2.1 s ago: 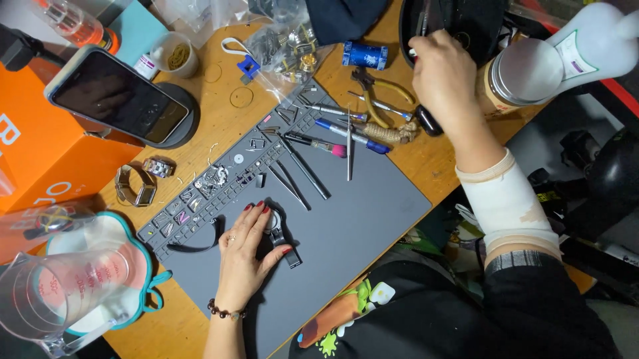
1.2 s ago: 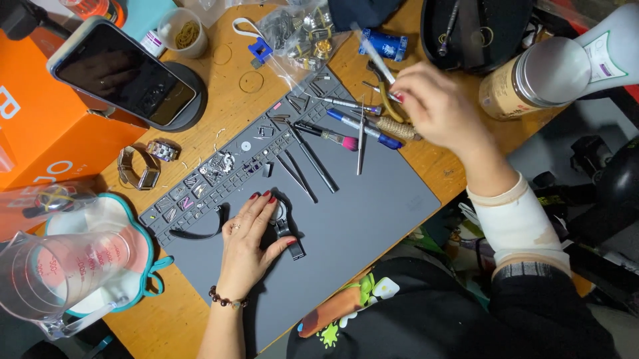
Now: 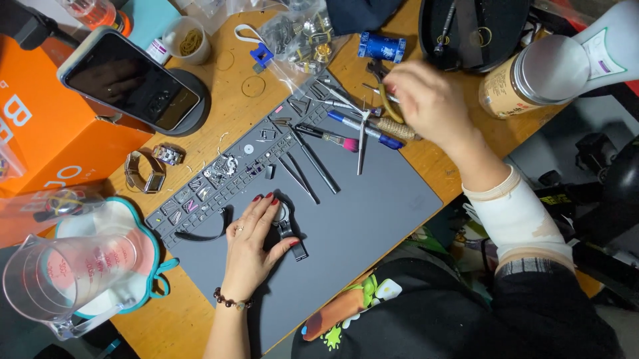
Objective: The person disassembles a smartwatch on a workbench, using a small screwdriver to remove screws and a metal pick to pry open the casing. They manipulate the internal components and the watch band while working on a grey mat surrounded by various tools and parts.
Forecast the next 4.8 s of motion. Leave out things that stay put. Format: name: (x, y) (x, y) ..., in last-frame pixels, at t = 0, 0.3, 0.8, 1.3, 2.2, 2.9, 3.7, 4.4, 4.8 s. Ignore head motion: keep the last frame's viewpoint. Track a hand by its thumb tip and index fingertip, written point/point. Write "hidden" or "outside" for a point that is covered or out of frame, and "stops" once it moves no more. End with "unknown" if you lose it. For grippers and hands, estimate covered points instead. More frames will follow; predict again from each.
silver screwdriver with white cap: (345, 97) (345, 97) (345, 97) (345, 97) (345, 97) (339, 91) (296, 151) (270, 184) (271, 184)
silver screwdriver with purple band: (446, 26) (448, 17) (416, 80) (342, 129) (350, 79) (319, 125) stops
left hand: (297, 240)/(278, 202) (296, 241)/(277, 205) (295, 242)/(277, 206) (293, 243)/(273, 209) (300, 225)/(266, 206) (298, 227)/(266, 208) stops
right hand: (400, 83)/(389, 81) (437, 43)/(441, 36) (459, 36)/(455, 35) (372, 74)/(368, 74) (391, 42)/(400, 40) (356, 99)/(353, 98) (276, 149)/(283, 146) (261, 192)/(250, 186) (262, 196)/(248, 186)

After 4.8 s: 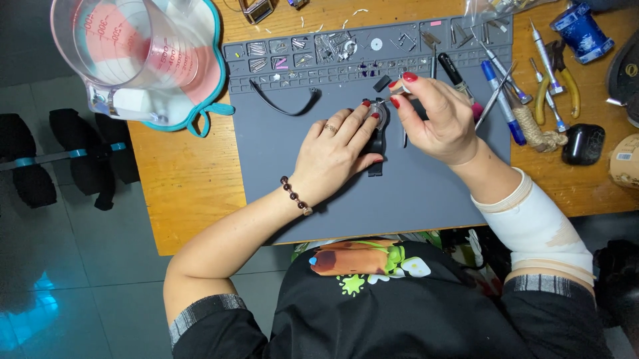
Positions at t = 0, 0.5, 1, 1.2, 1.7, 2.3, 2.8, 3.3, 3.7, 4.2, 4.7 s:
silver screwdriver with white cap: (396, 91) (398, 96) (396, 96) (398, 95) (404, 93) (404, 90) (404, 91) (406, 92) (402, 94) (422, 97) (401, 117)
right hand: (396, 95)/(404, 73) (392, 96)/(399, 80) (389, 102)/(402, 82) (393, 97)/(403, 81) (396, 101)/(399, 77) (397, 98)/(399, 76) (397, 97)/(403, 72) (402, 93)/(413, 72) (396, 97)/(406, 78) (414, 101)/(431, 76) (395, 125)/(391, 109)

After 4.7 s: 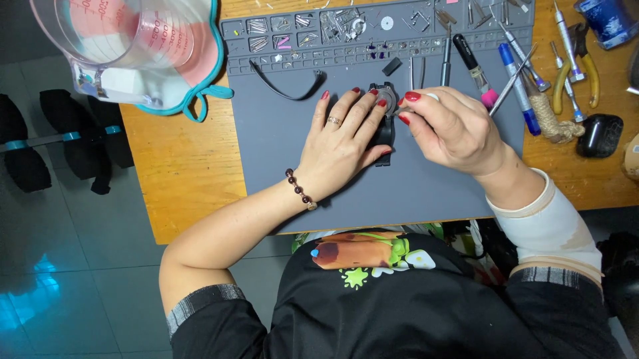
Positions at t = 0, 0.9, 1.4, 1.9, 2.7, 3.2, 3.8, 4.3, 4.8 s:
silver screwdriver with white cap: (415, 103) (420, 105) (425, 102) (421, 103) (420, 106) (444, 93) (427, 85) stops
left hand: (390, 147)/(383, 103) (389, 147)/(382, 103) (390, 146)/(385, 101) (390, 147)/(386, 101) (408, 146)/(388, 105) (371, 126)/(390, 105) (386, 128)/(399, 109) (388, 143)/(400, 108) (401, 148)/(398, 111)
right hand: (407, 112)/(405, 93) (406, 112)/(403, 100) (410, 111)/(405, 95) (410, 111)/(406, 99) (411, 113)/(405, 98) (448, 93)/(462, 73) (434, 79)/(439, 63) (434, 87)/(430, 72) (426, 84)/(426, 63)

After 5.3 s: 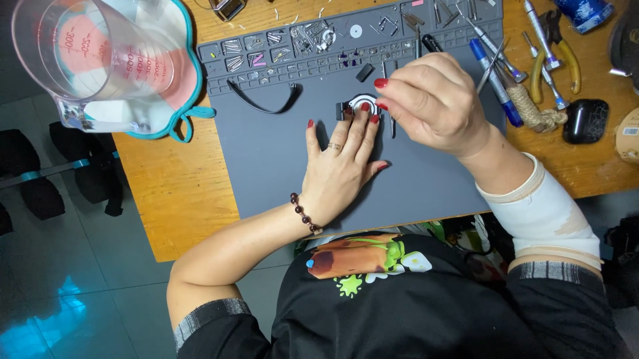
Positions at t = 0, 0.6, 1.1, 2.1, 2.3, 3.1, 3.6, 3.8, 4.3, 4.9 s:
silver screwdriver with white cap: (384, 97) (382, 93) (386, 95) (384, 99) (389, 87) (365, 85) (369, 80) (363, 82) (363, 83) (360, 87)
left hand: (387, 161)/(374, 117) (392, 175)/(373, 122) (389, 179)/(373, 125) (382, 181)/(371, 125) stops
right hand: (382, 97)/(382, 83) (379, 101)/(368, 86) (383, 101)/(376, 83) (383, 103)/(377, 84) (384, 92)/(383, 64) (359, 88)/(364, 70) (355, 93)/(358, 77) (362, 91)/(353, 80) (358, 89)/(359, 73) (358, 92)/(352, 77)

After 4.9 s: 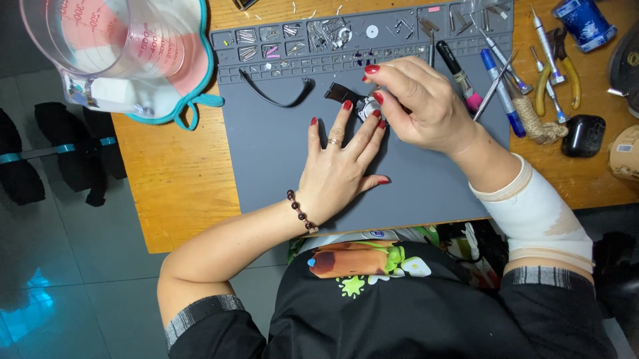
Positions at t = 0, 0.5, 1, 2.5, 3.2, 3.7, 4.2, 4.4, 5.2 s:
black smartwatch with strap: (367, 109) (367, 110) (367, 110) (382, 107) (385, 104) (381, 106) (382, 101) stops
silver screwdriver with white cap: (379, 84) (382, 82) (387, 79) (519, 136) (502, 110) hidden hidden hidden (492, 121)
dark-handled metal pry pick: (431, 51) (431, 51) (431, 51) (431, 51) (431, 51) (442, 82) (506, 132) (454, 118) (420, 141)
left hand: (388, 180)/(383, 124) (390, 180)/(382, 124) (390, 179)/(381, 124) (385, 164)/(394, 120) (387, 153)/(383, 111) (381, 152)/(381, 111) (384, 149)/(382, 109) (380, 144)/(381, 111) (375, 153)/(373, 111)
right hand: (376, 89)/(373, 73) (371, 88)/(382, 61) (376, 88)/(378, 74) (530, 159)/(523, 155) (488, 120)/(493, 109) (437, 88)/(440, 61) (505, 120)/(515, 86) (453, 120)/(442, 92) (428, 148)/(409, 125)

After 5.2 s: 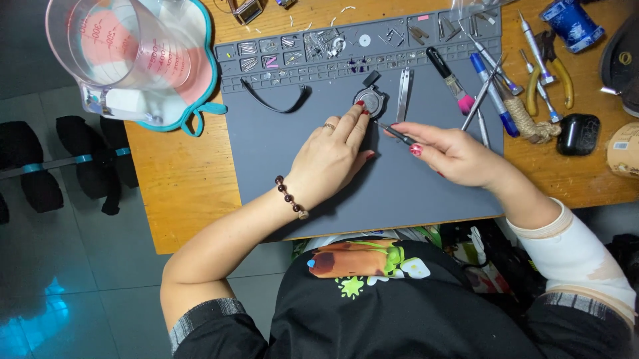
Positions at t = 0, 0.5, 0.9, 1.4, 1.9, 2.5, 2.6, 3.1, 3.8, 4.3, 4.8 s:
dark-handled metal pry pick: (407, 141) (404, 115) (401, 103) (397, 101) (396, 101) (396, 99) (395, 100) (393, 102) (383, 116) (379, 124) (376, 129)
left hand: (368, 154)/(364, 114) (371, 148)/(364, 111) (368, 143)/(364, 111) (369, 144)/(364, 110) (370, 143)/(365, 110) (367, 146)/(363, 110) (367, 146)/(363, 111) (367, 146)/(362, 110) (346, 143)/(359, 110) stops
right hand: (418, 148)/(398, 126) (417, 125)/(399, 105) (414, 111)/(398, 96) (412, 107)/(397, 96) (412, 107)/(396, 95) (411, 105)/(394, 94) (410, 105)/(394, 93) (410, 109)/(393, 99) (398, 130)/(386, 110) (390, 138)/(381, 117) (388, 143)/(379, 122)

